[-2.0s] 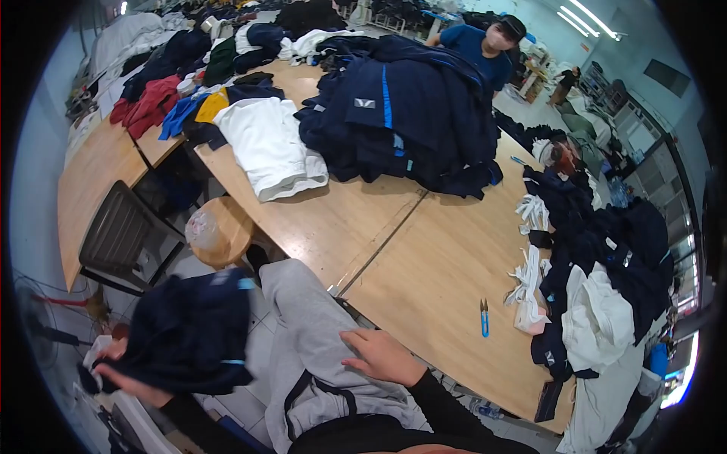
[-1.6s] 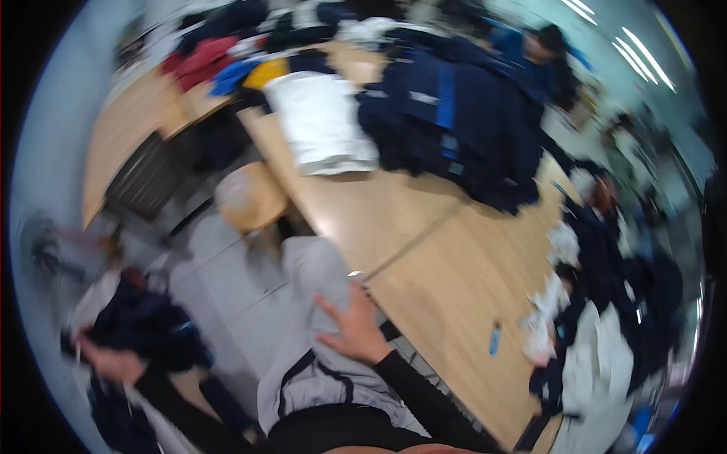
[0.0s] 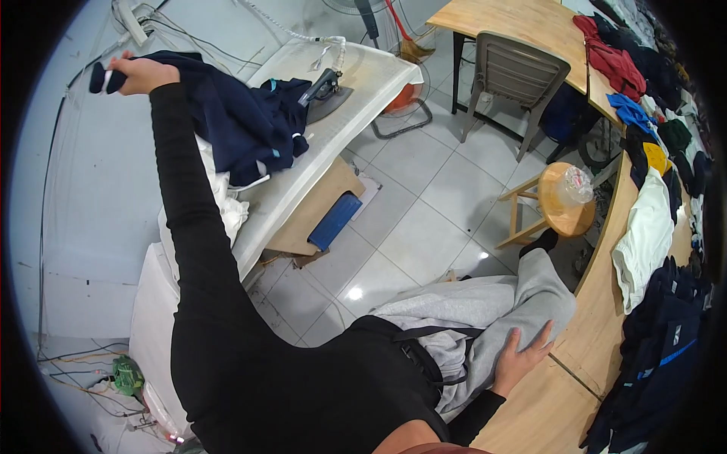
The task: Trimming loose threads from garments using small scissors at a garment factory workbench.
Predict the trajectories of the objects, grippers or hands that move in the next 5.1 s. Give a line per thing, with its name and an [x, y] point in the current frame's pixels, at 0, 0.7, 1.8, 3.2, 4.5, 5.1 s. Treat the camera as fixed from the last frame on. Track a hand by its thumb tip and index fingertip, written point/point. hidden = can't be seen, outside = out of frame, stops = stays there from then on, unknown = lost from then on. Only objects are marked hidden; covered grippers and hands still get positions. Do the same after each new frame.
navy shorts with blue trim: [233, 119] [280, 141] stops
navy shorts with blue trim: [679, 352] [679, 352] [673, 378] [580, 389] [564, 384] [567, 365]
left hand: [115, 64]/[121, 60] [425, 300]/[433, 286] [536, 374]/[538, 371] [525, 370]/[552, 372] [508, 382]/[542, 364] [524, 335]/[539, 310]
right hand: [520, 333]/[554, 322] [516, 332]/[549, 320] [648, 414]/[651, 415] [562, 427]/[567, 425] [545, 389]/[540, 382] [511, 399]/[518, 402]

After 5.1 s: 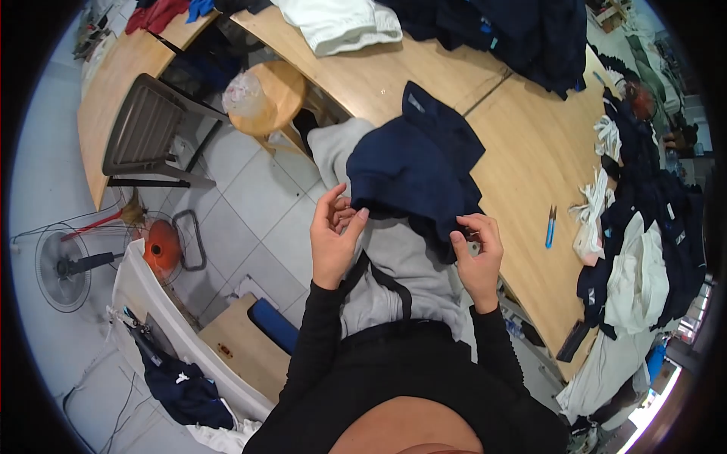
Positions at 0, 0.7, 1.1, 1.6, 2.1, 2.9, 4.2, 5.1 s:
navy shorts with blue trim: [416, 168] [407, 184] [409, 178] [416, 179] [425, 182] [422, 180] [421, 170] [421, 168]
blue thread snips: [551, 227] [551, 227] [551, 227] [551, 227] [551, 227] [552, 226] [433, 226] [454, 224]
left hand: [369, 212]/[347, 185] [338, 244]/[335, 234] [355, 247]/[350, 237] [393, 242]/[392, 231] [383, 232]/[374, 230] [375, 227]/[367, 225] [394, 236]/[386, 234] [397, 225]/[385, 194]
right hand: [452, 233]/[460, 221] [467, 256]/[466, 241] [460, 250]/[466, 229] [414, 227]/[418, 223] [428, 240]/[427, 243] [544, 227]/[552, 221] [426, 230]/[438, 215] [436, 226]/[453, 211]

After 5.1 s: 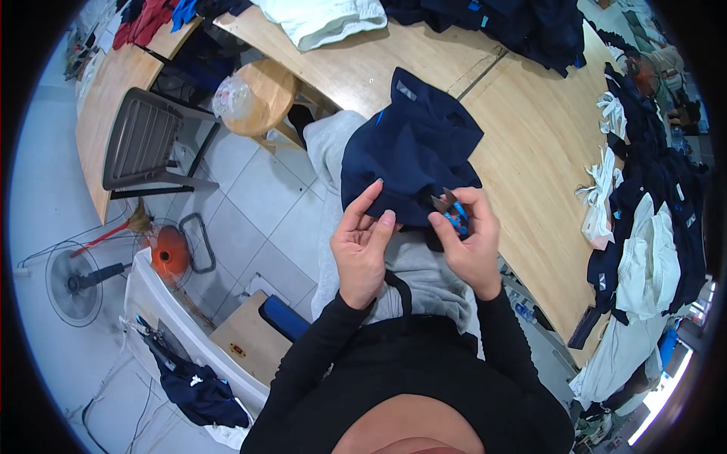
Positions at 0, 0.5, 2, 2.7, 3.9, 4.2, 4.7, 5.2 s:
navy shorts with blue trim: [411, 153] [413, 160] [427, 154] [430, 159] [425, 163] [413, 156] [413, 158] [418, 149]
blue thread snips: [451, 211] [431, 237] [441, 253] [632, 396] hidden [640, 378] [545, 207] [559, 207]
left hand: [390, 216]/[375, 183] [389, 240]/[368, 202] [405, 233]/[382, 193] [396, 202]/[395, 180] [396, 206]/[394, 185] [386, 201]/[382, 178] [401, 210]/[397, 186] [415, 201]/[407, 159]
right hand: [431, 214]/[449, 197] [421, 242]/[437, 223] [419, 240]/[433, 220] unknown

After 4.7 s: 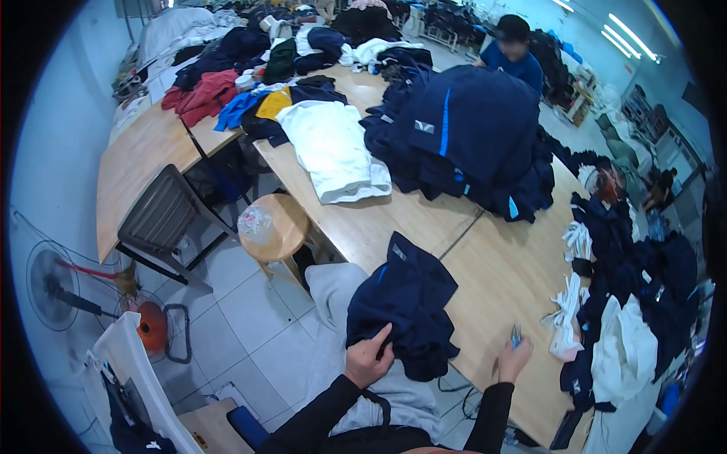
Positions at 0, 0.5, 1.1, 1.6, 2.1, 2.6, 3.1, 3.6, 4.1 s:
navy shorts with blue trim: [403, 304] [407, 297] [414, 302] [416, 307] [405, 333] [406, 332] [411, 328] stops
left hand: [389, 344]/[389, 324] [402, 336]/[399, 304] [391, 328]/[386, 314] [364, 318]/[374, 311] [330, 337]/[330, 353] [310, 318]/[331, 333] [289, 310]/[302, 325] [290, 308]/[301, 324] [296, 310]/[305, 327]
right hand: [511, 341]/[520, 337] [424, 347]/[430, 316] [465, 311]/[481, 312] [460, 337]/[448, 326] [519, 336]/[516, 326] [532, 334]/[525, 323] [522, 334]/[518, 321] [519, 337]/[515, 326] [518, 343]/[517, 335]

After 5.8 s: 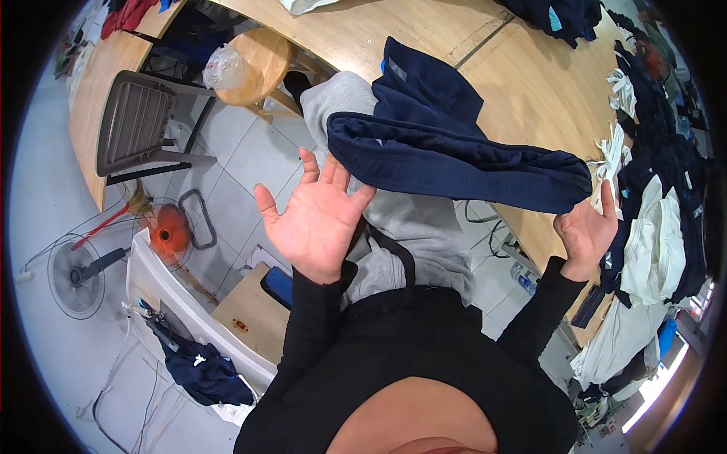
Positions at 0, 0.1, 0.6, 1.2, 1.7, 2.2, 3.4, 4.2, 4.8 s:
navy shorts with blue trim: [443, 138] [445, 139] [447, 140] [418, 147] [417, 137] [423, 127] [422, 132] [426, 138] [421, 141]
blue thread snips: [566, 178] [566, 178] [566, 178] [566, 178] [566, 178] [566, 178] [486, 215] [482, 223] [544, 170]
left hand: [254, 187]/[304, 149] [252, 188]/[303, 148] [250, 183]/[296, 147] [392, 200]/[412, 205] [441, 219]/[426, 169] [438, 227]/[422, 170] [431, 212]/[422, 198] [436, 232]/[428, 219] [428, 209]/[429, 190]
right hand: [607, 185]/[570, 165] [609, 185]/[571, 166] [602, 179]/[569, 153] [478, 212]/[473, 153] [465, 214]/[484, 169] [451, 205]/[451, 199] [464, 221]/[482, 194] [452, 229]/[471, 211] [524, 162]/[526, 169]

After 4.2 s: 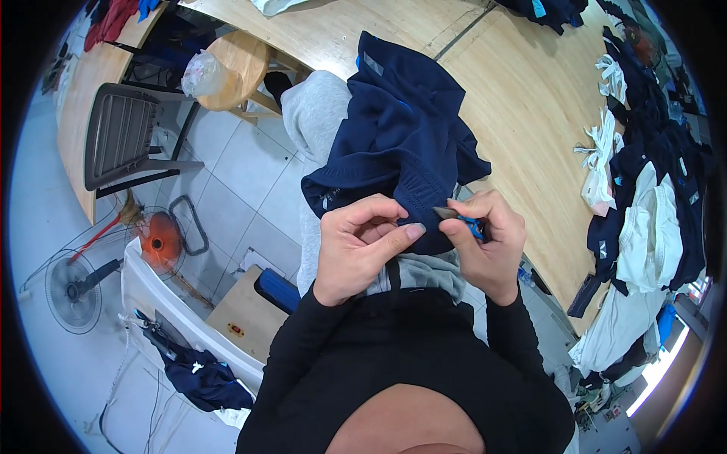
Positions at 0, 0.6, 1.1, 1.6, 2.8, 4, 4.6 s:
navy shorts with blue trim: [398, 136] [396, 139] [380, 139] [380, 139] [380, 139] [690, 113] [425, 105]
blue thread snips: [463, 222] [531, 161] [524, 171] [516, 170] [555, 171] hidden [568, 166]
left hand: [416, 233]/[407, 220] [408, 209]/[409, 189] [399, 229]/[387, 217] [397, 251]/[387, 242] [291, 193]/[286, 176] [212, 62]/[172, 8] [352, 189]/[337, 134]
right hand: [433, 229]/[452, 210] [510, 153]/[513, 161] [514, 166]/[526, 165] [511, 167]/[521, 164] [545, 166]/[562, 166] [648, 163]/[683, 170] [493, 199]/[507, 163]

